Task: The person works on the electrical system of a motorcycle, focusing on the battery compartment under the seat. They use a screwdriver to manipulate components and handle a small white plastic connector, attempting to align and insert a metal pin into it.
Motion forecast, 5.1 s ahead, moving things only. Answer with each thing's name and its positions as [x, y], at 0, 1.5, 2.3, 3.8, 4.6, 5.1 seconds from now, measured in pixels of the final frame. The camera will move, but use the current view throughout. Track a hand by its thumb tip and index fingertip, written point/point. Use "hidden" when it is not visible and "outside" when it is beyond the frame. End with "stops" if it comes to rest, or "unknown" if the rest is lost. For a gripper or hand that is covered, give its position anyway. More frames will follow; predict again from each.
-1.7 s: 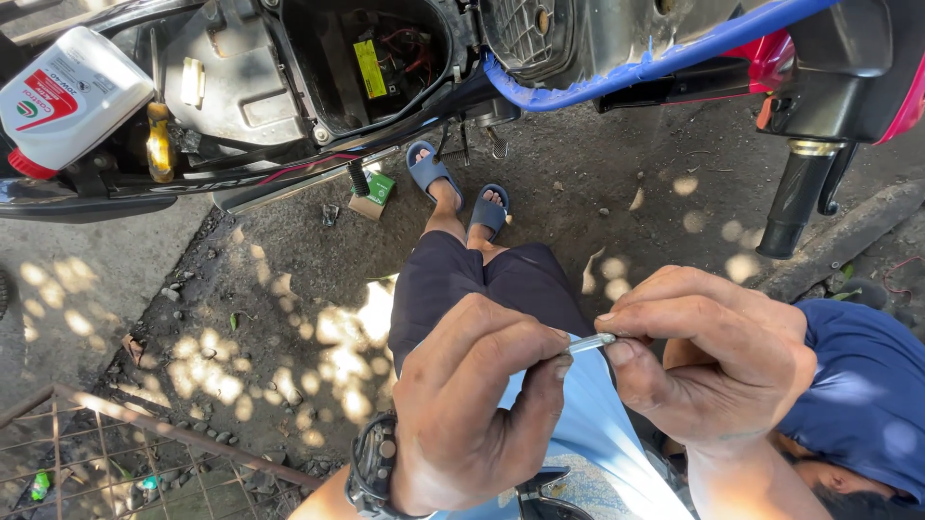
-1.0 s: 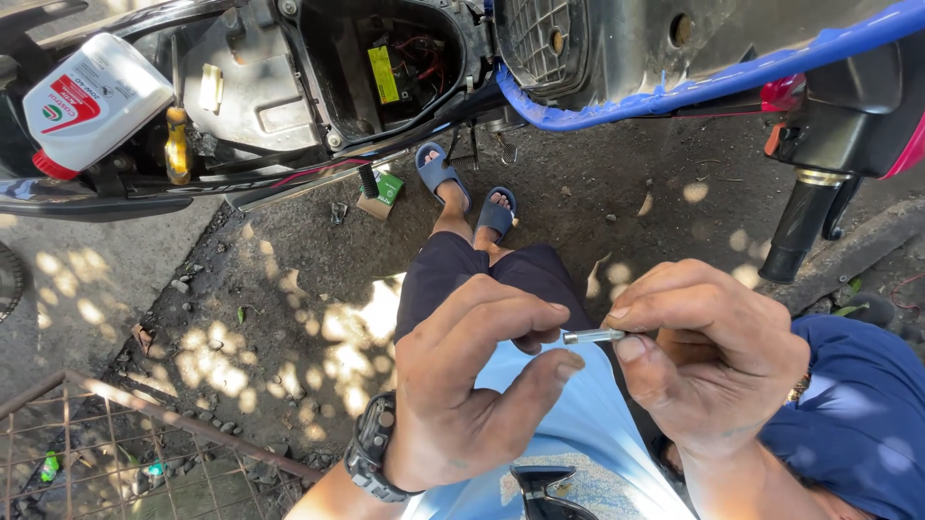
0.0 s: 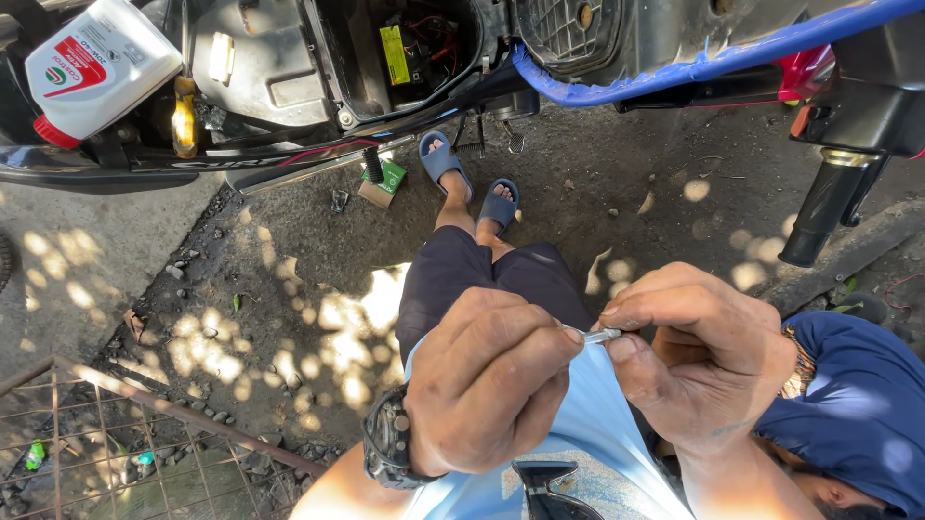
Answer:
small glass tube fuse with metal caps: [598, 337] [609, 389] [395, 171] [296, 51] [278, 18] [288, 16]
left hand: [558, 351]/[570, 336] [566, 387]/[580, 386] [322, 186]/[343, 172] [277, 55]/[261, 51] [266, 26]/[242, 28] [254, 6]/[245, 21]
right hand: [616, 332]/[616, 315] [632, 398]/[626, 351] [424, 164]/[446, 139] [324, 43]/[312, 47] [288, 10]/[302, 23] [312, 26]/[321, 33]

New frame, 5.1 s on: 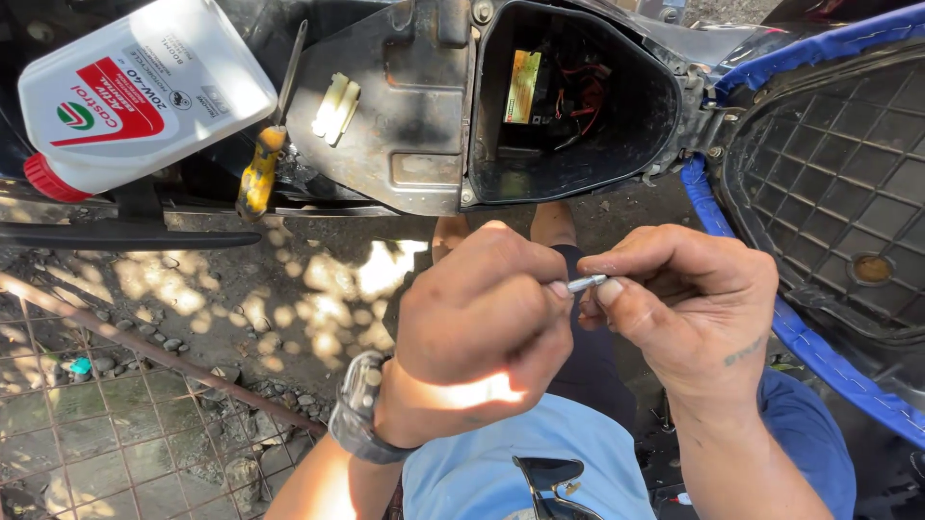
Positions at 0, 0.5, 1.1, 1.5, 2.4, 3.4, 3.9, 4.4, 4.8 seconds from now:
white plastic fuse holder: [335, 108] [335, 108] [335, 108] [335, 108] [312, 120] [474, 182] [507, 197] [531, 138] [548, 125]
yellow-handled screwdriver: [270, 143] [270, 143] [270, 143] [270, 143] [270, 143] [270, 143] [270, 143] [417, 308] [492, 302]
left hand: [564, 297]/[546, 321] [572, 309]/[543, 347] [561, 301]/[550, 313] [561, 311]/[552, 330] [337, 279]/[349, 267] [463, 207]/[459, 181] [291, 194]/[243, 171] [415, 336]/[401, 324] [491, 339]/[463, 359]
right hand: [598, 283]/[591, 271] [597, 290]/[589, 281] [611, 289]/[599, 271] [582, 285]/[576, 298] [338, 109]/[336, 107] [502, 203]/[484, 170] [531, 188]/[519, 154] [565, 126]/[533, 94] [581, 112]/[544, 89]

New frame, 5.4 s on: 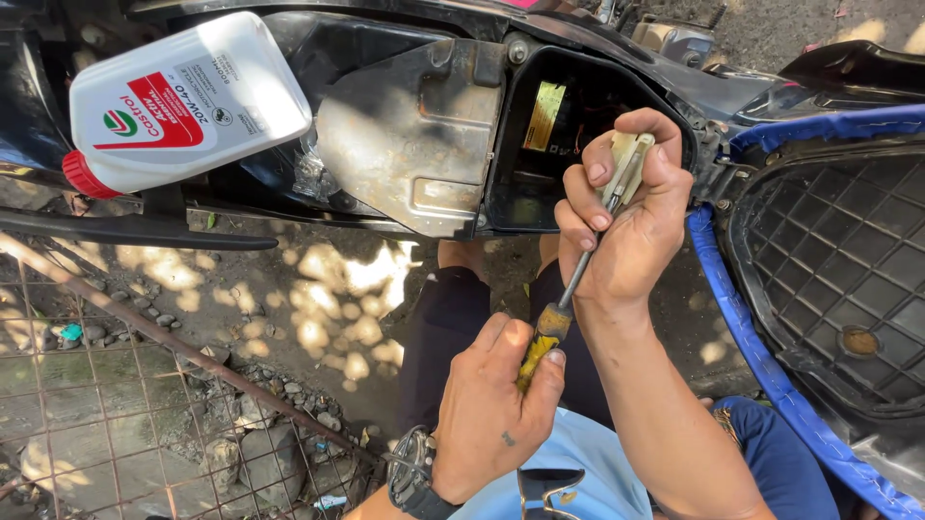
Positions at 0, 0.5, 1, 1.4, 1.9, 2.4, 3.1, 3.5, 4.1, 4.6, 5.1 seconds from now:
white plastic fuse holder: [626, 166] [595, 181] [560, 190] [553, 191] [560, 202] [546, 234] [531, 240] [540, 257] [493, 288] [488, 290] [516, 266]
yellow-handled screwdriver: [552, 325] [538, 327] [528, 337] [532, 332] [468, 303] [312, 151] stops
left hand: [553, 355]/[531, 354] [541, 356]/[518, 354] [528, 365]/[504, 373] [533, 361]/[507, 372] [467, 321]/[455, 319] [318, 168]/[293, 173] [521, 264]/[514, 253] [536, 269]/[533, 264] [448, 284]/[458, 289] [439, 314]/[439, 288] [524, 303]/[526, 276]
right hand: [647, 149]/[630, 133] [622, 164]/[596, 139] [599, 176]/[576, 150] [575, 182]/[574, 155] [591, 183]/[590, 160] [581, 213]/[570, 185] [581, 217]/[546, 198] [566, 239]/[537, 223] [475, 275]/[481, 263] [530, 222]/[524, 250] [567, 216]/[539, 240]

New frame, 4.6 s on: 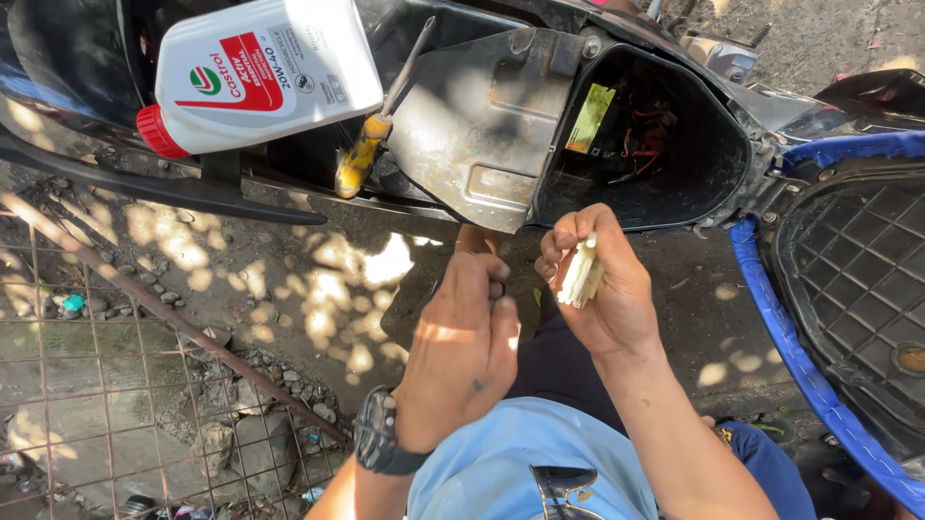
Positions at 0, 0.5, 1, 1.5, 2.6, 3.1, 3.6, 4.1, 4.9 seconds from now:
white plastic fuse holder: [580, 272] [612, 250] [627, 265] [619, 266] [620, 264] [624, 267] [615, 265] [625, 280] hidden
left hand: [505, 298]/[505, 272] [600, 291]/[612, 262] [623, 285]/[599, 245] [608, 277]/[592, 242] [602, 277]/[618, 253] [619, 259]/[634, 240] [606, 258]/[613, 242] [618, 266]/[628, 232] [697, 429]/[704, 433]
right hand: [599, 214]/[589, 241] [647, 209]/[615, 231] [665, 218]/[636, 242] [668, 218]/[633, 246] [654, 206]/[625, 216] [653, 210]/[630, 223] [676, 198]/[644, 211] [681, 204]/[644, 216] [721, 382]/[678, 392]

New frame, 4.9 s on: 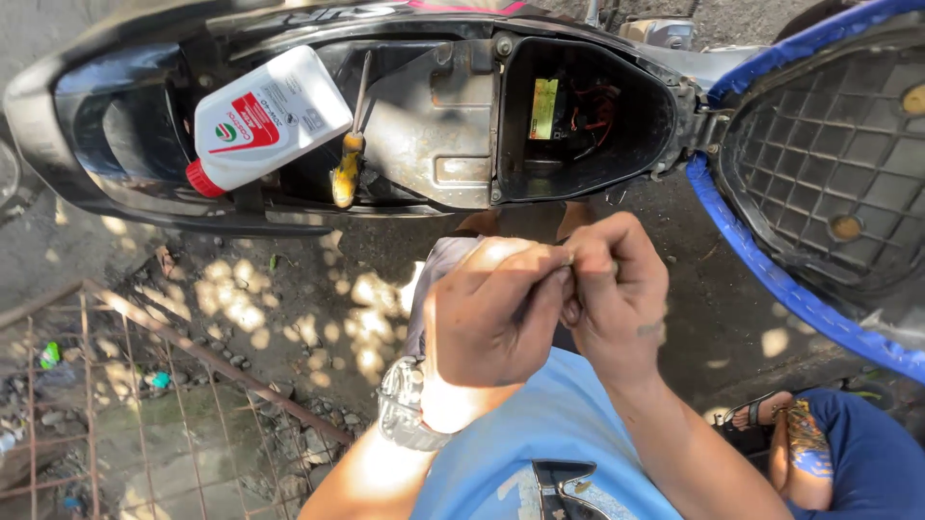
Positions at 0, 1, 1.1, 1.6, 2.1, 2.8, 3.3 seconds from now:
left hand: [565, 266]/[565, 264] outside outside outside outside outside outside
right hand: [592, 239]/[578, 264] outside/[800, 519] outside outside outside outside outside

